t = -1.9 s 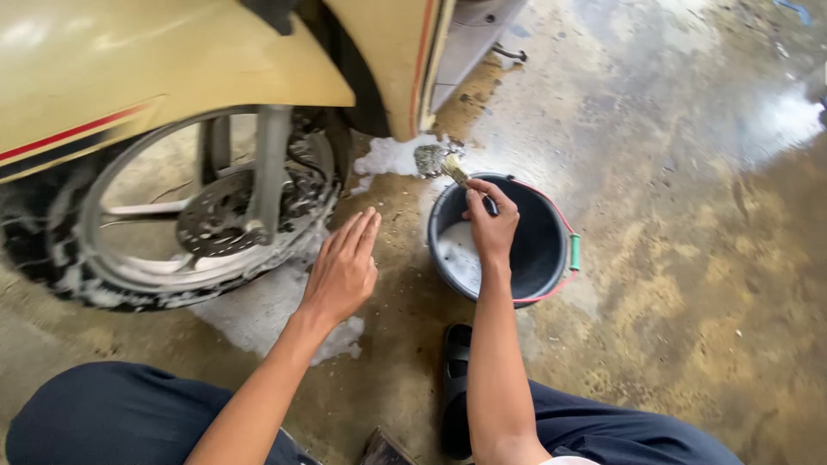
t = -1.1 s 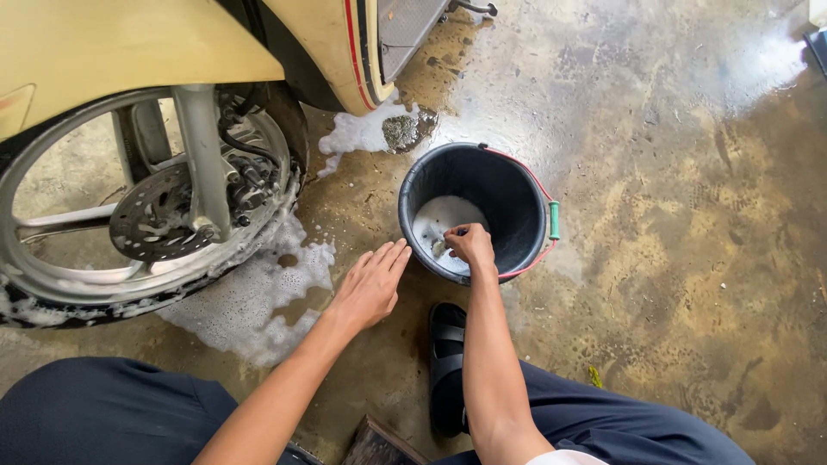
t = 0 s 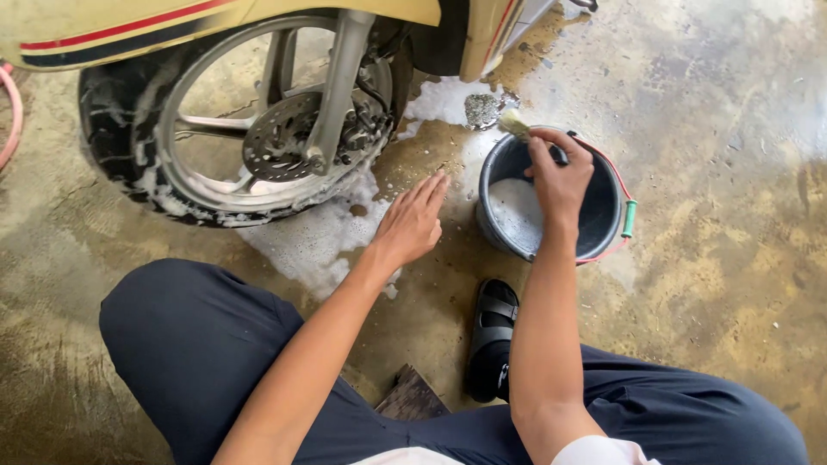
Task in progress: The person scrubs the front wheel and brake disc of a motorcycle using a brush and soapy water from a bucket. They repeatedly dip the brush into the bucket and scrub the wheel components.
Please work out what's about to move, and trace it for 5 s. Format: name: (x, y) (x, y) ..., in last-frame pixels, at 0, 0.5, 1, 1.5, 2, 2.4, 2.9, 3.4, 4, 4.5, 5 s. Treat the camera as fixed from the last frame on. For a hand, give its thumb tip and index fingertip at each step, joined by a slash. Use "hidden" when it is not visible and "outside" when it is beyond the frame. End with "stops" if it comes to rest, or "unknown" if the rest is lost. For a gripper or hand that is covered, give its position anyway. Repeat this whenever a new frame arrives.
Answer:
small paintbrush with black handle: (530, 136) (412, 135) (393, 154) (399, 142) (397, 149) (399, 145) (404, 142) (396, 149) (402, 147) (398, 154) (404, 149)
left hand: (432, 221)/(445, 176) (359, 201)/(353, 152) (335, 208)/(318, 164) stops
right hand: (533, 144)/(533, 132) (416, 144)/(414, 137) (390, 162)/(386, 152) (395, 151)/(389, 142) (395, 158)/(387, 148) (398, 155)/(392, 151) (403, 153)/(398, 145) (394, 159)/(385, 152) (401, 158)/(393, 148) (393, 163)/(390, 155) (401, 160)/(396, 153)

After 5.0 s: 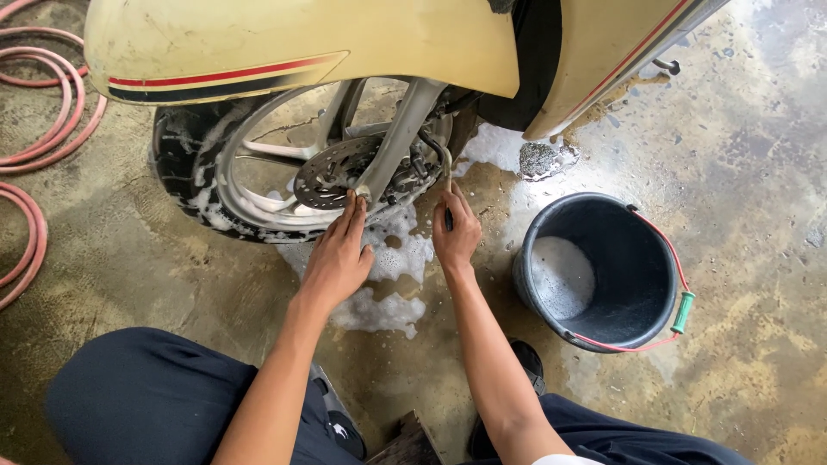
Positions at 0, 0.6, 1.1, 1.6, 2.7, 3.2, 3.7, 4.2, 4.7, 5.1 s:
small paintbrush with black handle: (448, 194) (446, 191) (443, 191) (440, 191) (441, 190) (435, 194) (425, 206) (413, 214) (400, 221) (400, 221)
left hand: (368, 246)/(361, 198) (366, 250)/(361, 199) (368, 250)/(361, 200) (366, 251)/(360, 200) (365, 250)/(360, 200) (365, 247)/(359, 197) (365, 252)/(361, 199) (364, 252)/(360, 201) (359, 249)/(360, 201) (314, 235)/(300, 177)
right hand: (443, 204)/(440, 196) (443, 200)/(437, 192) (438, 202)/(434, 190) (435, 201)/(429, 190) (434, 201)/(430, 188) (428, 209)/(424, 197) (420, 217)/(416, 206) (410, 225)/(403, 218) (399, 233)/(391, 223) (402, 228)/(395, 221)

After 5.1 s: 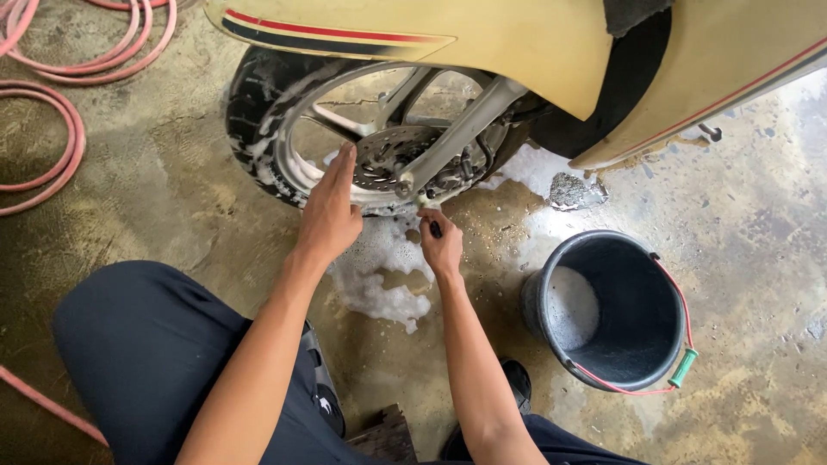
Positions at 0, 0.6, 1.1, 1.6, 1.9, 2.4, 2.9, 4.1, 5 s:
small paintbrush with black handle: (428, 213) (426, 211) (424, 208) (416, 210) (408, 213) (423, 206) (426, 203) (432, 203) (432, 207)
right hand: (428, 221)/(423, 212) (424, 220)/(420, 208) (420, 217)/(416, 206) (412, 220)/(407, 210) (409, 220)/(401, 212) (416, 217)/(408, 209) (419, 212)/(412, 203) (430, 211)/(424, 202) (429, 218)/(425, 207)

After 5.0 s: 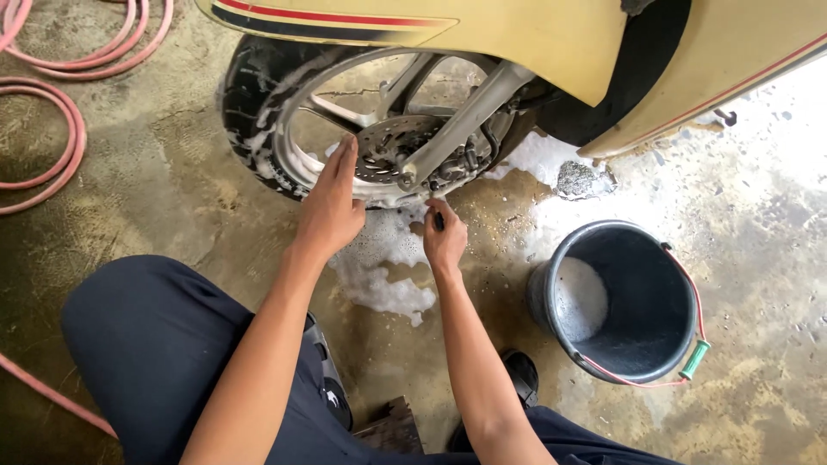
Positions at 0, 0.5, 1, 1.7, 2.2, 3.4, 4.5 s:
small paintbrush with black handle: (433, 203) (438, 207) (528, 211) (573, 304) (603, 284) (536, 208) (435, 211)
left hand: (355, 202)/(353, 141) (365, 205)/(353, 145) (445, 252)/(471, 220) (528, 327)/(560, 301) (528, 308)/(556, 279) (462, 254)/(487, 217) (364, 213)/(356, 157)
right hand: (430, 215)/(425, 203) (434, 215)/(432, 205) (525, 220)/(525, 211) (571, 306)/(569, 302) (598, 287)/(597, 283) (538, 222)/(535, 211) (429, 219)/(425, 207)

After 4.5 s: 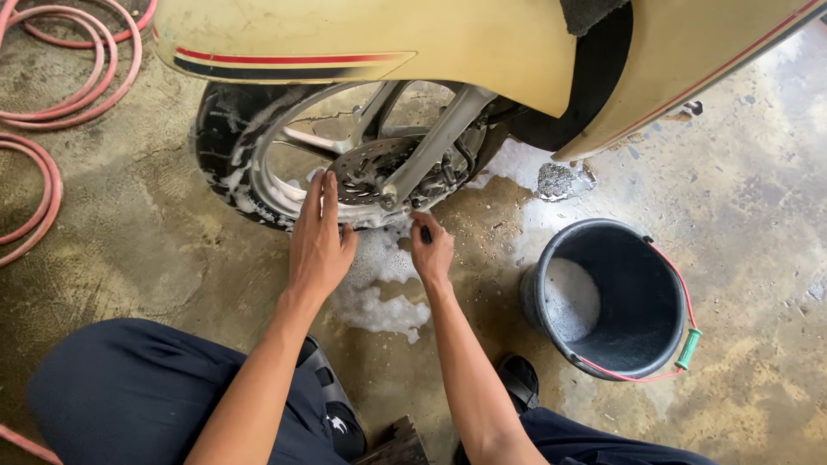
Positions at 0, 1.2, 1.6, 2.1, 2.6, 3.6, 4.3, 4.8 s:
small paintbrush with black handle: (417, 218) (399, 221) (399, 223) (384, 227) (382, 227) (359, 229) stops
left hand: (345, 228)/(331, 174) (333, 229)/(330, 168) (332, 231)/(331, 170) (324, 220)/(334, 174) stops
right hand: (413, 228)/(408, 215) (398, 230)/(392, 222) (396, 231)/(389, 224) (385, 234)/(377, 227) (382, 237)/(374, 230) (363, 236)/(353, 228) (365, 237)/(359, 233) (370, 241)/(362, 235)

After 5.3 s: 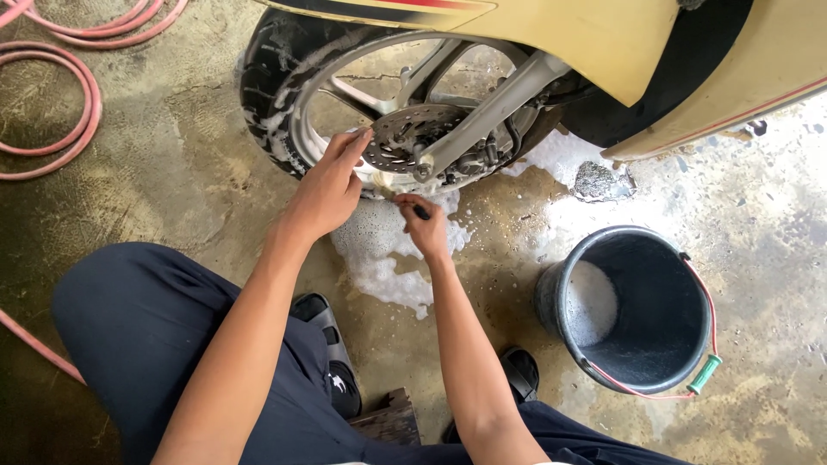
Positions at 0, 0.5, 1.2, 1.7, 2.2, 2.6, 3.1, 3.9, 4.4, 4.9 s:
small paintbrush with black handle: (399, 200) (408, 198) (420, 204) (421, 197) (433, 194) (430, 196) (446, 191) (444, 193) (448, 192) (468, 185)
right hand: (402, 208)/(394, 201) (408, 205)/(400, 197) (423, 214)/(416, 206) (416, 205)/(409, 197) (430, 201)/(424, 193) (424, 204)/(422, 196) (443, 200)/(437, 188) (440, 198)/(434, 188) (445, 198)/(440, 188) (460, 195)/(459, 180)

